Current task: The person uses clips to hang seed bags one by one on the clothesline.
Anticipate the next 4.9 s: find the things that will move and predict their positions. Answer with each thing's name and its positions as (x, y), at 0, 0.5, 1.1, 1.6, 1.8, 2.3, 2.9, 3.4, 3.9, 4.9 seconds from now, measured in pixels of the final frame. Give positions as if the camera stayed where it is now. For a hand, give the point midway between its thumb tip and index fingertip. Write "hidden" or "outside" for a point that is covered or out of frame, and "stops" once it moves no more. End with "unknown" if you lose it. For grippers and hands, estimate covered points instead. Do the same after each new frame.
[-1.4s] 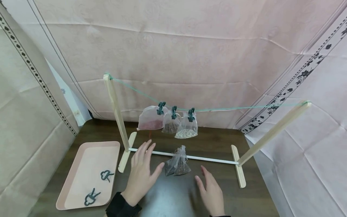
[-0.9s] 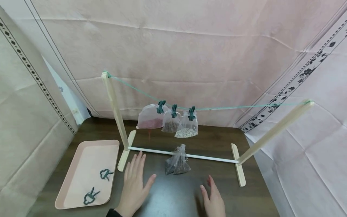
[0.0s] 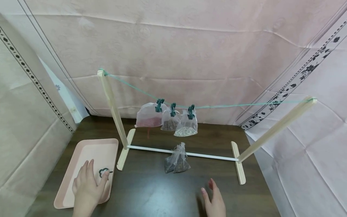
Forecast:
dark green plastic clip: hidden hidden (93, 193) (93, 193) (93, 192) (91, 189) (113, 178) (140, 176) (153, 179) (164, 186)
left hand: (98, 166) (90, 178) (96, 190) (94, 191) (93, 192) (91, 186) (115, 172) (142, 171) (157, 175) (166, 182)
right hand: (206, 184) (208, 185) (207, 186) (207, 187) (207, 187) (206, 186) (193, 179) (181, 174) (171, 175) (165, 180)

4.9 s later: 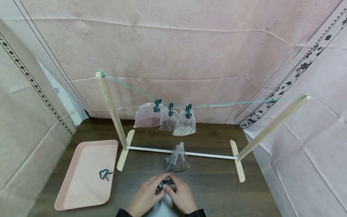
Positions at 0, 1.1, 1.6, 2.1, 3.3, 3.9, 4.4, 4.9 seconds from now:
dark green plastic clip: (163, 185) (164, 184) (164, 184) (165, 185) (165, 185) (165, 186) (169, 185) (182, 185)
left hand: (166, 181) (164, 184) (162, 185) (161, 186) (161, 187) (161, 189) (165, 186) (174, 181)
right hand: (165, 179) (167, 185) (169, 187) (171, 187) (170, 188) (171, 189) (175, 188) (187, 189)

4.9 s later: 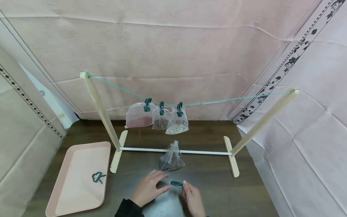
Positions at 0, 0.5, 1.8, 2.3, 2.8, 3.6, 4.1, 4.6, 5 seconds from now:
dark green plastic clip: (177, 184) (183, 186) (190, 193) (188, 193) (191, 187) (201, 171) (208, 158) (215, 141) (215, 125)
mesh bag of dark seeds: (166, 162) (166, 162) (172, 160) (170, 164) (170, 164) (178, 162) (186, 153) (190, 142) (194, 135)
left hand: (169, 180) (167, 164) (172, 159) (169, 163) (169, 164) (178, 154) (185, 143) (191, 129) (196, 118)
right hand: (182, 188) (189, 190) (196, 197) (194, 198) (197, 191) (207, 175) (213, 163) (220, 148) (224, 134)

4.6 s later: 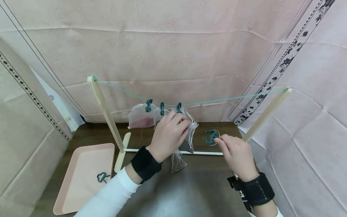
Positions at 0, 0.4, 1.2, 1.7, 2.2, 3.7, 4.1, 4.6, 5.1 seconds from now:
dark green plastic clip: (211, 137) (210, 121) (201, 107) (199, 104) (194, 106) (192, 113) stops
mesh bag of dark seeds: (188, 139) (192, 132) (193, 126) (190, 122) (189, 122) (187, 127) (189, 129) (188, 126) (188, 126)
left hand: (189, 127) (194, 117) (194, 110) (191, 106) (191, 106) (186, 113) (186, 113) (185, 121) (177, 150)
right hand: (216, 144) (219, 130) (208, 111) (204, 107) (199, 109) (192, 117) (193, 115) (192, 125) (186, 146)

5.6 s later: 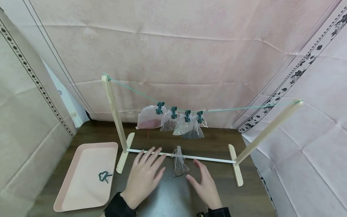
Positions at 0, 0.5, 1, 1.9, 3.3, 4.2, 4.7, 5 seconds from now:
dark green plastic clip: (104, 177) (104, 177) (106, 176) (108, 174) (104, 180) (106, 171) (136, 169) (152, 171)
left hand: (164, 162) (145, 162) (116, 160) (108, 173) (103, 182) (107, 169) (137, 167) (153, 170)
right hand: (190, 168) (189, 175) (191, 179) (193, 182) (194, 185) (192, 181) (181, 173) (172, 173)

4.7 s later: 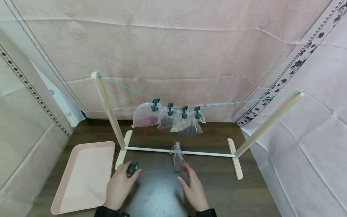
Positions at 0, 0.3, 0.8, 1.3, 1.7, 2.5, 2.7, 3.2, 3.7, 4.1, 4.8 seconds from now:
dark green plastic clip: (132, 169) (149, 170) (161, 175) (162, 177) (162, 177) (163, 179) (162, 180) (163, 182) (162, 182) (165, 182) (166, 182)
left hand: (134, 166) (151, 169) (164, 175) (165, 176) (165, 175) (162, 179) stops
right hand: (180, 171) (170, 171) (163, 175) (164, 175) (163, 175) (164, 176) (164, 177) (165, 181) (168, 187) (170, 186) (171, 184)

